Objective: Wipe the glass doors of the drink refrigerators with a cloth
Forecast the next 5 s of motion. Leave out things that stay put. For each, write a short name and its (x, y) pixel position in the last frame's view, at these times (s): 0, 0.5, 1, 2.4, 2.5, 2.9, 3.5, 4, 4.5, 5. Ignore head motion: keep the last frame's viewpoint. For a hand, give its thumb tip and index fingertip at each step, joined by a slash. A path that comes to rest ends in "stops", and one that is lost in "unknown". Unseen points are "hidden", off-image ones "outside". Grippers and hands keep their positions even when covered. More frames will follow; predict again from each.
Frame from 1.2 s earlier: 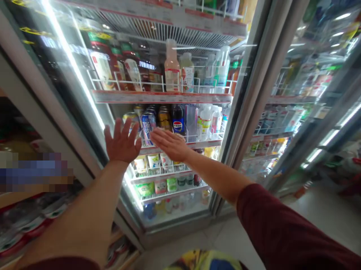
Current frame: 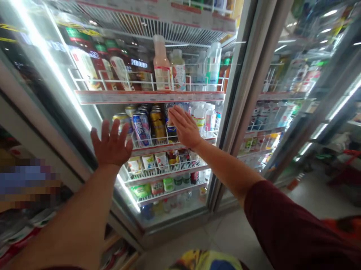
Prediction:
beige wiping cloth: (175, 118) (186, 116) (188, 122) (176, 63) (175, 68) (150, 74) (129, 89) (161, 75) (161, 120) (151, 122)
left hand: (133, 140)/(128, 123) (133, 141)/(128, 123) (133, 140)/(128, 123) (132, 139)/(128, 125) (133, 139)/(128, 125) (132, 139)/(128, 125) (132, 139)/(128, 124) (134, 139)/(129, 124) (132, 139)/(127, 124) (166, 145)/(162, 123)
right hand: (176, 130)/(163, 122) (186, 124)/(174, 115) (192, 121)/(179, 113) (177, 76)/(165, 53) (173, 81)/(161, 58) (152, 92)/(134, 76) (132, 90)/(113, 81) (161, 99)/(150, 93) (162, 127)/(151, 113) (160, 134)/(149, 115)

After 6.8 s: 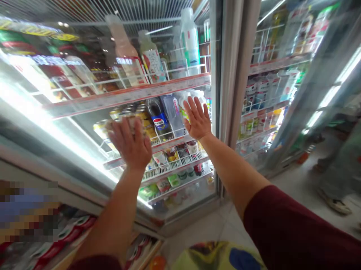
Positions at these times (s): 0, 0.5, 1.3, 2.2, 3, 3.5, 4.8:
beige wiping cloth: (126, 126) (121, 144) (74, 138) (22, 99) (116, 115) (88, 92) (106, 38)
left hand: (153, 141)/(147, 126) (144, 155)/(141, 142) (114, 150)/(98, 136) (87, 118)/(43, 99) (140, 129)/(133, 119) (131, 120)/(122, 100) (149, 82)/(145, 55)
right hand: (184, 118)/(182, 102) (185, 118)/(184, 102) (185, 119)/(183, 103) (186, 118)/(184, 102) (186, 118)/(187, 100) (187, 119)/(187, 102) (194, 82)/(195, 58)

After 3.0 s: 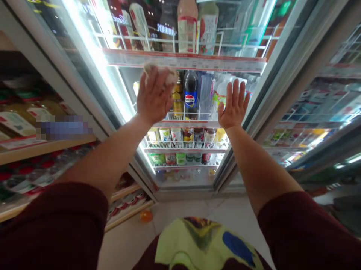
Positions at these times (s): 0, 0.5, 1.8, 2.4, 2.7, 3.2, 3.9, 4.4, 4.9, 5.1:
beige wiping cloth: (159, 76) (145, 43) outside outside (201, 44) outside (142, 58) (151, 95) (141, 83) (175, 97)
left hand: (175, 97)/(170, 85) (171, 85)/(169, 62) (203, 48)/(211, 14) (198, 30)/outside (193, 73)/(206, 56) (157, 46)/(161, 15) (154, 87)/(152, 61) (155, 110)/(155, 95) (159, 108)/(159, 93) (175, 107)/(181, 95)
right hand: (221, 101)/(227, 83) (220, 103)/(226, 85) (247, 63)/(260, 34) (249, 62)/(260, 36) stops

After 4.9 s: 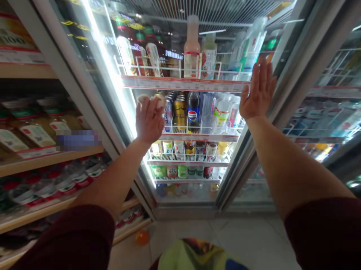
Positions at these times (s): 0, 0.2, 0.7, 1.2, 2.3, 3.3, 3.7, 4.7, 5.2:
beige wiping cloth: (151, 102) (180, 114) (215, 107) (207, 97) (148, 125) (183, 134) (200, 140) (165, 128) (163, 142)
left hand: (165, 123)/(165, 110) (180, 122)/(185, 112) (210, 115)/(223, 110) (206, 117)/(217, 109) (159, 139)/(161, 128) (180, 140)/(184, 131) (198, 147)/(206, 141) (175, 145)/(183, 137) (156, 146)/(160, 134)
right hand: (246, 86)/(254, 66) (246, 86)/(253, 64) (246, 85)/(253, 65) (246, 86)/(252, 65) (247, 86)/(252, 66) (248, 84)/(250, 68) (232, 113)/(240, 100) (230, 114)/(238, 98) (230, 112)/(237, 99)

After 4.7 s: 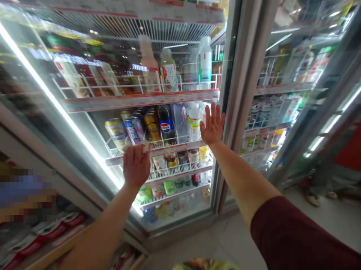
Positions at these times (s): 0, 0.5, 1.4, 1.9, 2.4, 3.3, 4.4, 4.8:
beige wiping cloth: (138, 149) (138, 164) (145, 104) (150, 87) (182, 57) (211, 113) (196, 64) (182, 51)
left hand: (154, 163)/(160, 153) (131, 170)/(133, 157) (98, 94)/(82, 70) (119, 102)/(93, 74) (119, 104)/(94, 75) (117, 101)/(94, 76) stops
right hand: (201, 121)/(205, 106) (201, 120)/(204, 106) (146, 116)/(141, 104) (136, 92)/(124, 81) (162, 61)/(156, 43) (200, 118)/(194, 105) (177, 70)/(171, 50) (156, 56)/(145, 33)

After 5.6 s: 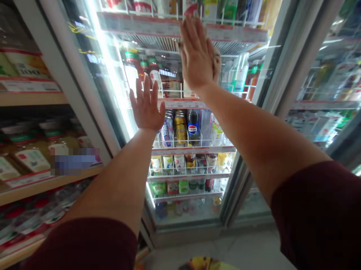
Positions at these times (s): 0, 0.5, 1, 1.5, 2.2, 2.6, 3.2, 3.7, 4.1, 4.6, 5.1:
beige wiping cloth: (202, 57) (217, 81) (213, 100) (227, 83) (227, 102) (226, 109) (227, 101) (223, 91) (221, 88) (222, 108) (210, 102)
right hand: (179, 53)/(168, 33) (201, 87)/(192, 73) (201, 101)/(191, 90) (212, 89)/(205, 74) (214, 101)/(206, 89) (214, 107)/(206, 96) (211, 111)/(203, 99) (205, 102)/(197, 88) (204, 101)/(196, 86) (206, 113)/(197, 102) (198, 106)/(186, 95)

